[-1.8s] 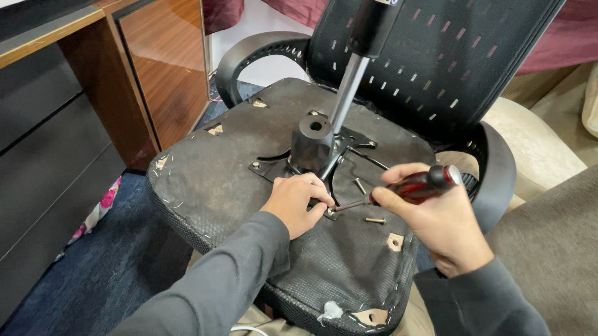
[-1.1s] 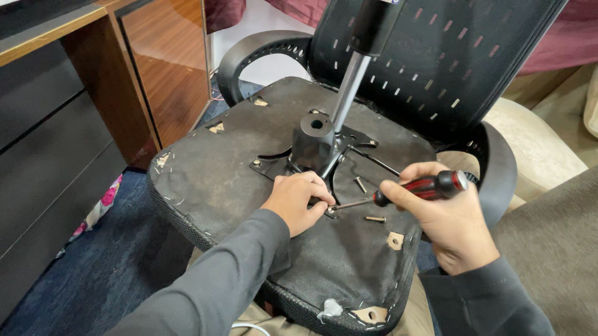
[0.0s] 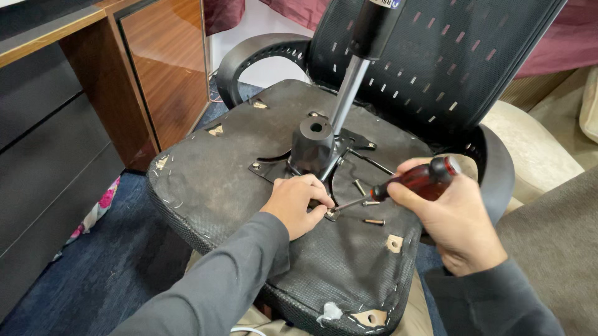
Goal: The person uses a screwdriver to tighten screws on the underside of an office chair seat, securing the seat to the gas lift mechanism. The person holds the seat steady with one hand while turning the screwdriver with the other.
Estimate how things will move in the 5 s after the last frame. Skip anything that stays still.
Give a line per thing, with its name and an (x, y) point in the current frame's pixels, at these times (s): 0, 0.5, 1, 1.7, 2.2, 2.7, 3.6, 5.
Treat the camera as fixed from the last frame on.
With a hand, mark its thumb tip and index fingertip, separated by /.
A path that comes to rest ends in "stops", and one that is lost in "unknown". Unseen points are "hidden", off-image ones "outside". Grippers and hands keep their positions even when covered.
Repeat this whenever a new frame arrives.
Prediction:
red and black screwdriver: (404, 184) (402, 181) (405, 186) (403, 187) (405, 191) (406, 190) (407, 196) (411, 191)
left hand: (325, 210)/(329, 209) (325, 208)/(328, 209) (324, 208)/(328, 210) (323, 208)/(329, 207) (324, 209)/(326, 211) (324, 206)/(327, 207) (312, 195)/(296, 151) (326, 215)/(327, 204)
right hand: (393, 191)/(401, 173) (390, 193)/(398, 168) (388, 180)/(394, 183) (383, 192)/(393, 178) (390, 199)/(395, 186) (384, 193)/(388, 192) (386, 207)/(384, 191) (396, 202)/(403, 178)

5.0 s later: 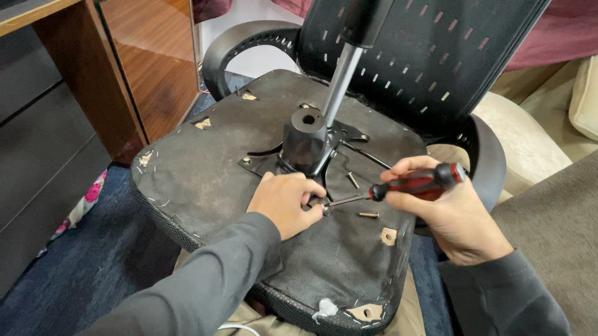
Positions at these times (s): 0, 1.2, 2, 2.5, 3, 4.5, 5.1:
right hand: (391, 198)/(398, 173) (380, 181)/(385, 172) (386, 189)/(395, 162) (375, 185)/(383, 173) (385, 178)/(389, 173) (385, 178)/(388, 176) (388, 178)/(393, 174)

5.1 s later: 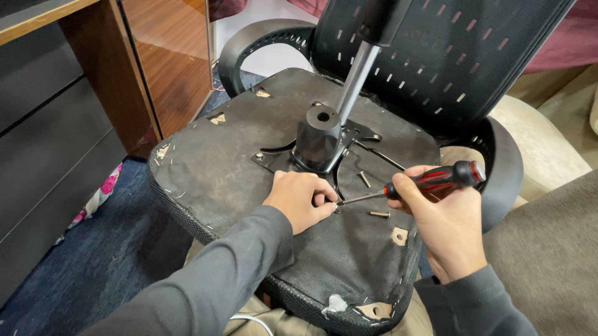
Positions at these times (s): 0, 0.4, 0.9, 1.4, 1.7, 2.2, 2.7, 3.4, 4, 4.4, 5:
right hand: (400, 177)/(406, 175) (379, 191)/(392, 176) (398, 188)/(414, 175) (403, 189)/(418, 178) (400, 181)/(413, 178) (400, 181)/(411, 178) (396, 187)/(409, 174) (404, 191)/(419, 167) (403, 182)/(413, 171) (399, 182)/(408, 172) (405, 185)/(418, 172)

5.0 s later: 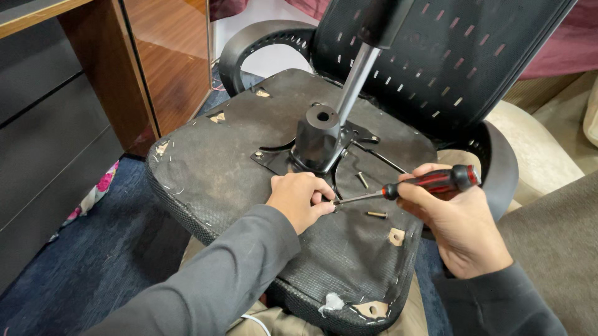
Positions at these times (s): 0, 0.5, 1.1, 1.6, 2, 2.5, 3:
red and black screwdriver: (418, 186) (425, 181) (427, 189) (449, 191) (491, 195) (472, 202) (463, 200)
metal screw: (335, 203) (332, 204) (335, 205) (361, 206) (396, 208) stops
left hand: (332, 209)/(331, 200) (332, 209)/(330, 203) (329, 198)/(328, 203) (363, 207)/(363, 204) (319, 245)/(323, 219) (351, 275)/(357, 232) (373, 239)/(372, 208)
right hand: (405, 187)/(417, 174) (411, 178)/(420, 172) (413, 184)/(420, 179) (436, 187)/(444, 179) (469, 186)/(482, 180) (458, 192)/(464, 190) (451, 192)/(456, 188)

